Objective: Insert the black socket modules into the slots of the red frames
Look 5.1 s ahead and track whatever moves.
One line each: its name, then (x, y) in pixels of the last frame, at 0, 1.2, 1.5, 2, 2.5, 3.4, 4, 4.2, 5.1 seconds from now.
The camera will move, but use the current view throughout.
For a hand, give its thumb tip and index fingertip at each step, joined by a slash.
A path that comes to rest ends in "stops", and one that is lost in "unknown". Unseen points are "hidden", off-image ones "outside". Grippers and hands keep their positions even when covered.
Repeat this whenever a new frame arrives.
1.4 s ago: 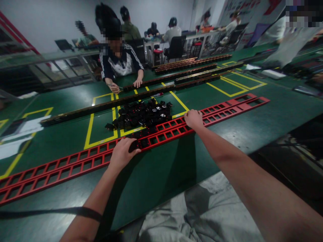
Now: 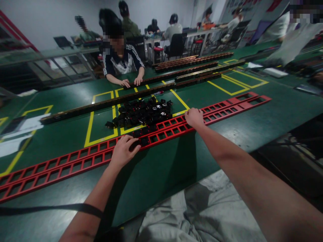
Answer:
black socket module: (109, 124) (112, 125) (119, 130) (119, 135) (118, 137) (119, 138) (120, 137) (122, 138) (119, 138)
left hand: (140, 145)/(139, 140) (115, 128)/(113, 123) (122, 133)/(118, 126) (122, 137)/(121, 129) (120, 141)/(123, 133) (122, 142)/(124, 135) (120, 140)/(123, 134) (119, 137)/(123, 135) (121, 136)/(123, 137)

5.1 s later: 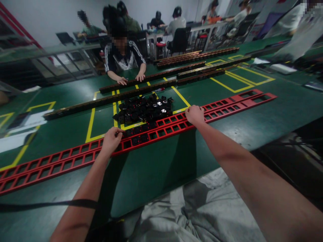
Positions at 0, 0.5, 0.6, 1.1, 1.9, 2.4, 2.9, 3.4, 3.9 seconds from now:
black socket module: (116, 118) (117, 119) (116, 119) (108, 134) (103, 139) (104, 137) (110, 138) stops
left hand: (121, 133)/(123, 133) (117, 124)/(119, 117) (116, 123)/(117, 118) (113, 137)/(111, 129) (112, 137)/(107, 133) (112, 138)/(107, 131) (115, 139)/(113, 133) (115, 140)/(113, 134) (112, 141)/(113, 134)

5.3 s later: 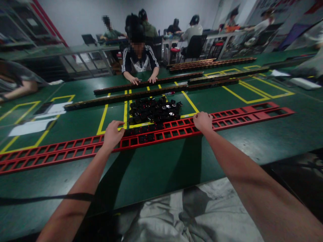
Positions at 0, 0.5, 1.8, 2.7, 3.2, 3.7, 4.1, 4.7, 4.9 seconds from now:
black socket module: hidden (133, 119) (157, 135) (151, 138) (153, 140) (146, 137) (141, 137) (148, 140) (152, 141)
left hand: (123, 128)/(125, 124) (131, 123)/(132, 116) (155, 140)/(156, 129) (155, 141)/(154, 133) (157, 142)/(156, 135) (153, 137)/(147, 130) (148, 137)/(142, 131) (153, 139)/(150, 132) (156, 141)/(155, 132)

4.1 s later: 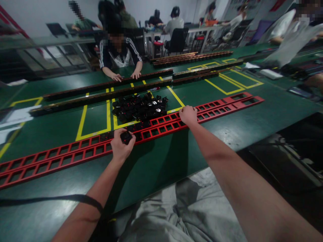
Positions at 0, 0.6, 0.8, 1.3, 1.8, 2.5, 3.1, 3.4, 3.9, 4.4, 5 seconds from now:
black socket module: (126, 137) (134, 139) (139, 139) (141, 138) (144, 137) (144, 134) stops
left hand: (134, 136)/(127, 130) (139, 137)/(136, 130) (143, 139)/(141, 131) (145, 139)/(142, 134) (145, 139)/(143, 134) (145, 137)/(145, 129) (145, 136)/(145, 129) (145, 136)/(146, 129) (145, 136)/(147, 131) (145, 136)/(147, 132) (142, 143)/(143, 139)

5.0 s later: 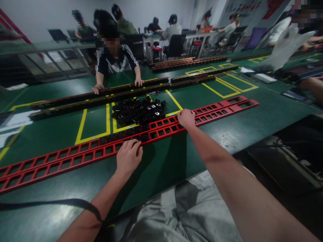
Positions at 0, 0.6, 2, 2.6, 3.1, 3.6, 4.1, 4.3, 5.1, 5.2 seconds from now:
black socket module: hidden hidden (115, 138) (113, 142) (115, 144) (116, 145) stops
left hand: (141, 146)/(142, 143) (138, 140)/(139, 141) (122, 139)/(116, 132) (117, 144)/(114, 132) (124, 144)/(117, 140) (125, 145)/(118, 141) (125, 145)/(120, 140) (125, 145)/(121, 140) (118, 142)/(121, 140) (116, 143)/(121, 140)

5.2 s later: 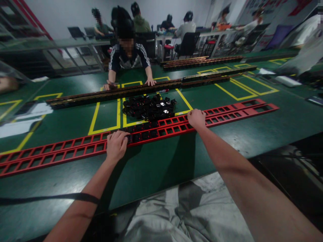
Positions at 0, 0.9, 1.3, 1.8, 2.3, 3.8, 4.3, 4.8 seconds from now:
left hand: (126, 137)/(130, 135) (123, 135)/(128, 134) (122, 135)/(126, 134) (124, 134)/(126, 133) (125, 135)/(127, 134) (132, 141)/(133, 135) (134, 141)/(132, 135) (137, 143)/(134, 134)

